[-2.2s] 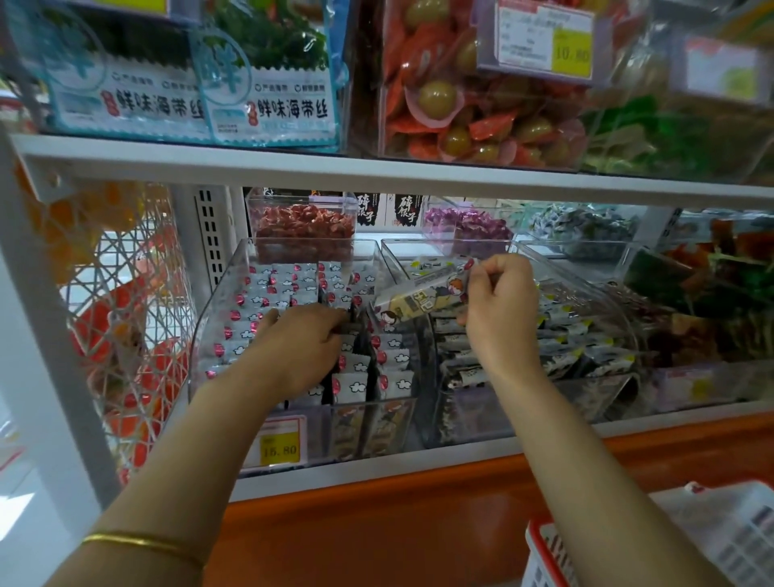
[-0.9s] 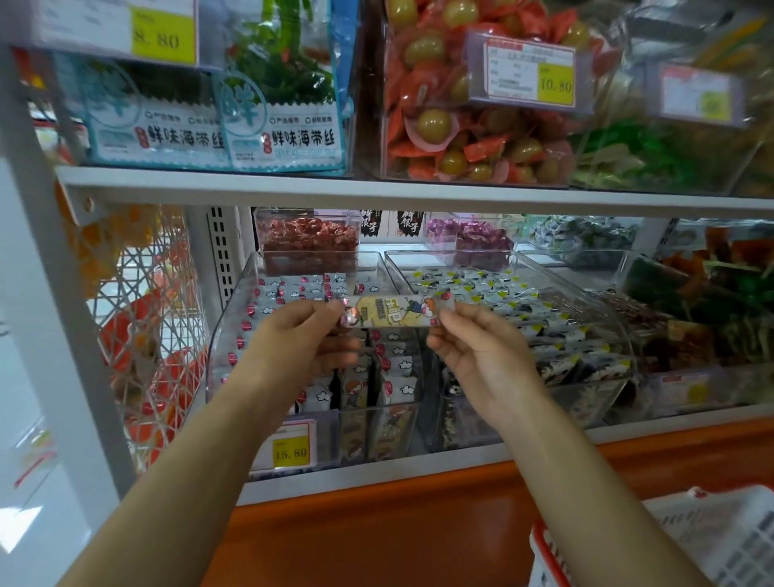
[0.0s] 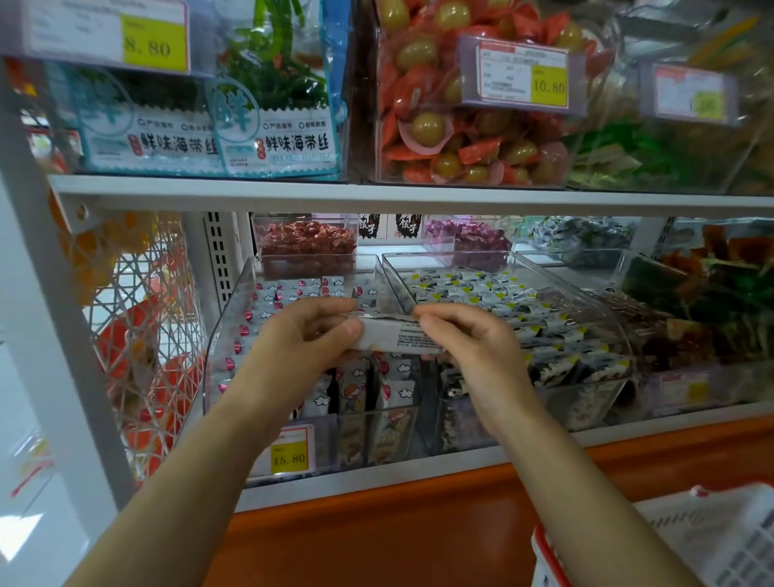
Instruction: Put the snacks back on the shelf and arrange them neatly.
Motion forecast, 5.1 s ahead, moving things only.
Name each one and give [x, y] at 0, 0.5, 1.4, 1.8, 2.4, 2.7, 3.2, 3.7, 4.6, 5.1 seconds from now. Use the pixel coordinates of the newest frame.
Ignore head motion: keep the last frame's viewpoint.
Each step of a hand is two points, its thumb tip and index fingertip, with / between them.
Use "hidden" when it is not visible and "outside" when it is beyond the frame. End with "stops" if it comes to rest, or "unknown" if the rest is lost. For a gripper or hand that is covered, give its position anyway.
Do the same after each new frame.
small cartoon snack bar packet: [389, 334] [392, 355] [446, 294] [439, 289] [353, 314] [342, 328] hidden hidden hidden hidden
small cartoon snack bar packet: hidden hidden hidden hidden hidden hidden hidden [342, 315] [395, 321] [392, 313]
left hand: [354, 322]/[359, 304] [376, 333]/[359, 346] [315, 282]/[309, 256] [366, 345]/[354, 333] [363, 356]/[345, 357] [334, 349]/[318, 330] [320, 350]/[307, 354] [321, 348]/[313, 328] [342, 313]/[355, 327] [339, 327]/[338, 310]
right hand: [419, 317]/[412, 306] [412, 320]/[405, 332] [461, 286]/[475, 272] [457, 280]/[476, 277] [344, 304]/[350, 274] [344, 316]/[335, 312] [355, 299]/[337, 300] [345, 300]/[342, 303] [442, 309]/[436, 310] [443, 323]/[443, 301]

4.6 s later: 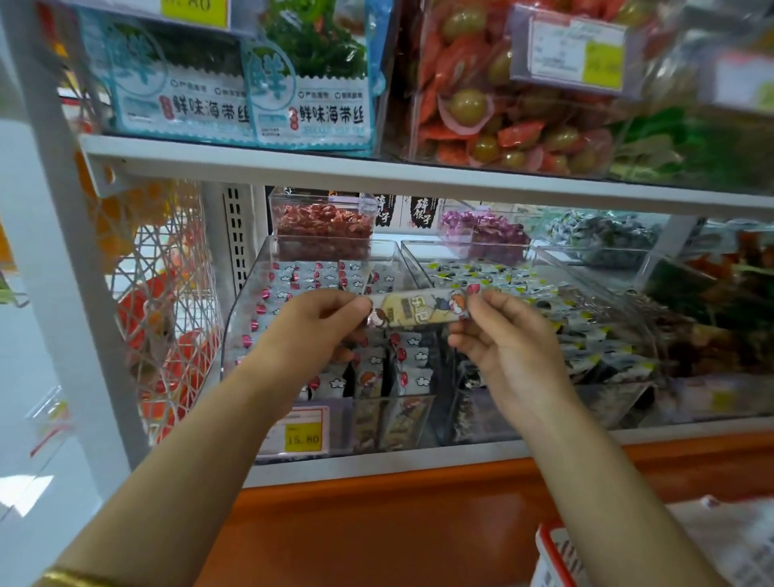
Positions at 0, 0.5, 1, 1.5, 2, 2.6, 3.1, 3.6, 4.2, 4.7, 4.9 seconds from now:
small cartoon snack bar packet: [417, 307] [415, 299] [421, 319] [423, 332] [409, 337] [419, 305] [455, 288] [448, 290] [363, 282] [354, 302] hidden
left hand: [363, 296]/[375, 311] [360, 310]/[360, 293] [389, 320]/[395, 298] [398, 340]/[402, 307] [385, 312]/[383, 330] [371, 288]/[385, 288] [383, 313]/[371, 293] [381, 325]/[369, 297] [367, 332]/[361, 315] [353, 326]/[338, 307] [349, 326]/[337, 300]
right hand: [466, 298]/[460, 299] [466, 313]/[467, 290] [458, 303]/[463, 315] [451, 302]/[447, 322] [436, 311]/[428, 323] [439, 312]/[447, 278] [475, 284]/[480, 274] [466, 285]/[471, 275] [355, 272]/[364, 254] [366, 279]/[349, 285] [365, 262]/[348, 264]

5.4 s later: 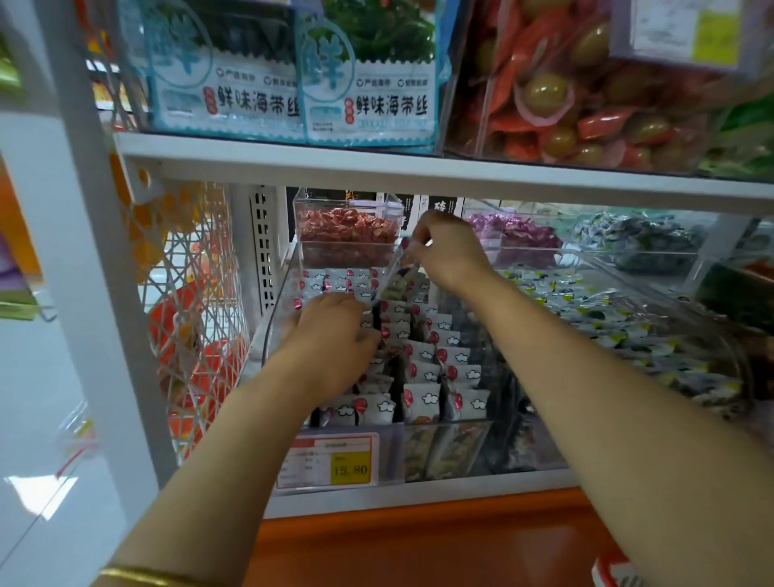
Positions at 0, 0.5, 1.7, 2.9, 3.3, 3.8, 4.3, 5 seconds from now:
small cartoon snack bar packet: [397, 278] [468, 324] [471, 323] [476, 356] [468, 326] [511, 292] [488, 266] [395, 290]
left hand: [373, 323]/[361, 314] [410, 311]/[424, 315] [421, 318]/[408, 316] [455, 351]/[450, 338] [428, 316]/[444, 311] [403, 295]/[391, 311] [417, 322]/[398, 320] [417, 329]/[405, 314]
right hand: [412, 239]/[412, 242] [518, 307]/[515, 311] [523, 311]/[516, 313] [506, 317]/[499, 338] [513, 318]/[496, 303] [526, 280]/[532, 279] [501, 252]/[509, 252] [392, 286]/[396, 263]

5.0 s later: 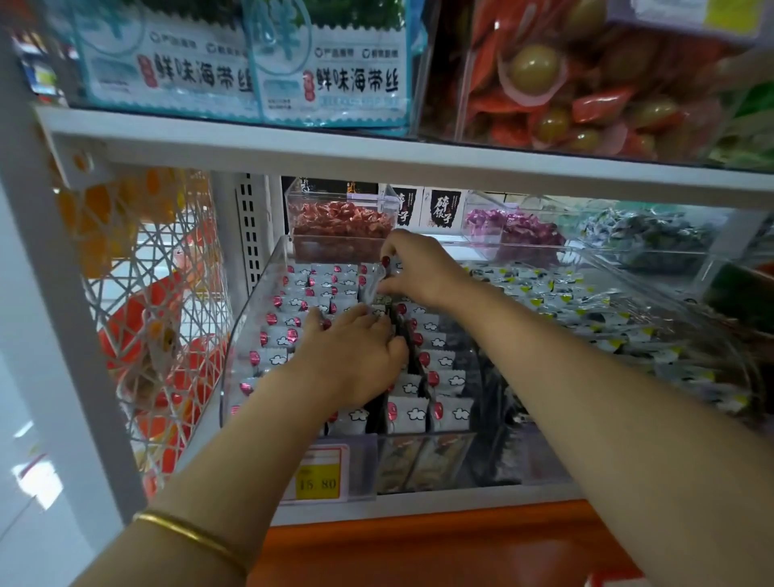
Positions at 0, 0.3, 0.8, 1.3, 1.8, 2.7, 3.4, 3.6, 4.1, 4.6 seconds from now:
small cartoon snack bar packet: [381, 288] [373, 302] hidden hidden hidden hidden hidden hidden hidden hidden
small cartoon snack bar packet: hidden hidden [374, 291] [429, 269] [455, 328] [464, 332] [470, 365] [457, 369] [455, 366] [447, 352]
left hand: [400, 330]/[390, 314] [383, 331]/[376, 299] [360, 328]/[352, 298] [350, 305]/[349, 256] [392, 321]/[396, 331] [408, 323]/[415, 320] [446, 347]/[438, 340] [427, 335]/[415, 357] [422, 360]/[427, 347] [399, 333]/[420, 327]
right hand: [377, 284]/[383, 259] [387, 286]/[364, 295] [373, 276]/[374, 281] [476, 239]/[478, 247] [516, 328]/[511, 324] [518, 320]/[526, 334] [494, 329]/[493, 350] [482, 334]/[483, 353] [486, 332]/[476, 342] [514, 330]/[475, 332]

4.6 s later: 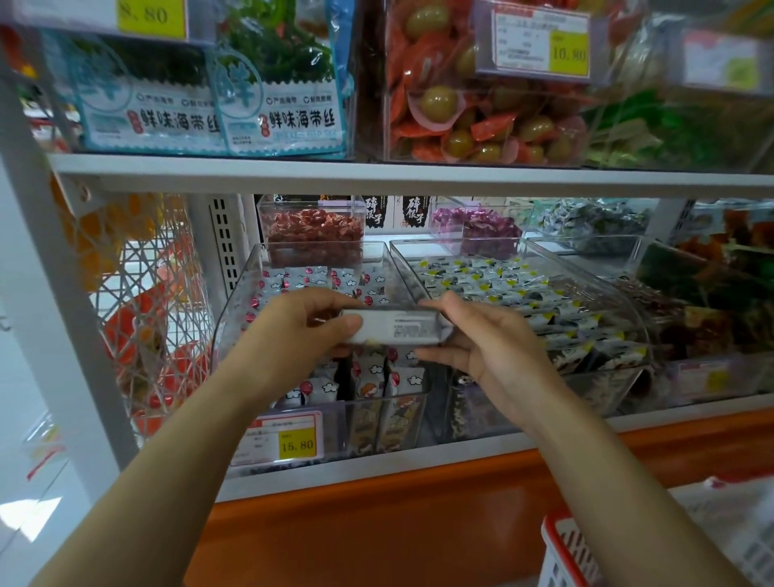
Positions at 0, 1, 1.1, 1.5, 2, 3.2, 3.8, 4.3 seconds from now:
small cartoon snack bar packet: [394, 327] [380, 244] [369, 250] [347, 273] [343, 285] hidden hidden hidden
small cartoon snack bar packet: hidden hidden hidden hidden hidden [369, 336] [369, 324] [358, 326]
left hand: [356, 316]/[372, 309] [356, 290]/[349, 295] [357, 291]/[355, 292] [346, 300]/[347, 283] [342, 302]/[337, 278] [373, 361]/[366, 332] [369, 347]/[366, 304] [357, 356]/[359, 309]
right hand: [442, 304]/[416, 310] [380, 233]/[392, 227] [369, 236]/[380, 228] [339, 272]/[344, 257] [357, 264]/[334, 273] [390, 298]/[388, 300] [389, 304]/[395, 301] [385, 315]/[381, 308]

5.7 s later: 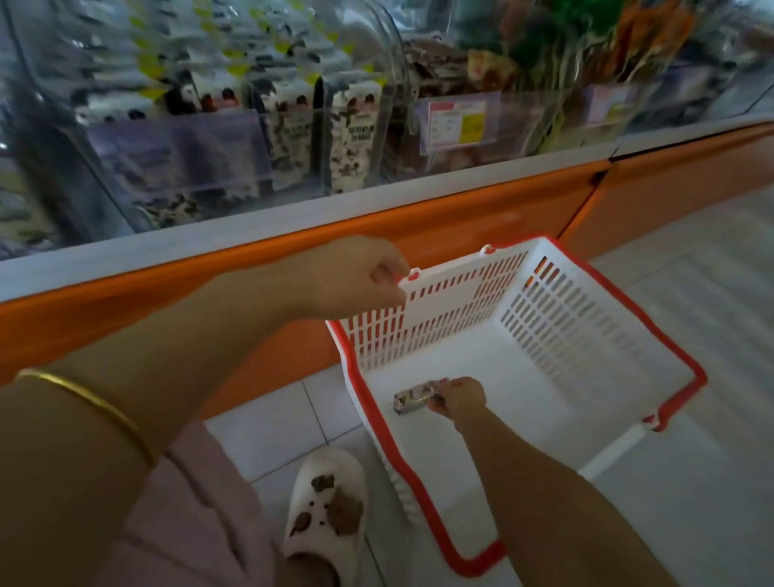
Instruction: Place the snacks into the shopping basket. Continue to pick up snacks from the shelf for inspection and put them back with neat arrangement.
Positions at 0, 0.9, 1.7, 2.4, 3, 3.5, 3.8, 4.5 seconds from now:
left hand: [409, 287]/[414, 267] outside outside outside outside outside outside outside
right hand: [436, 383]/[435, 378] outside outside outside outside outside outside outside

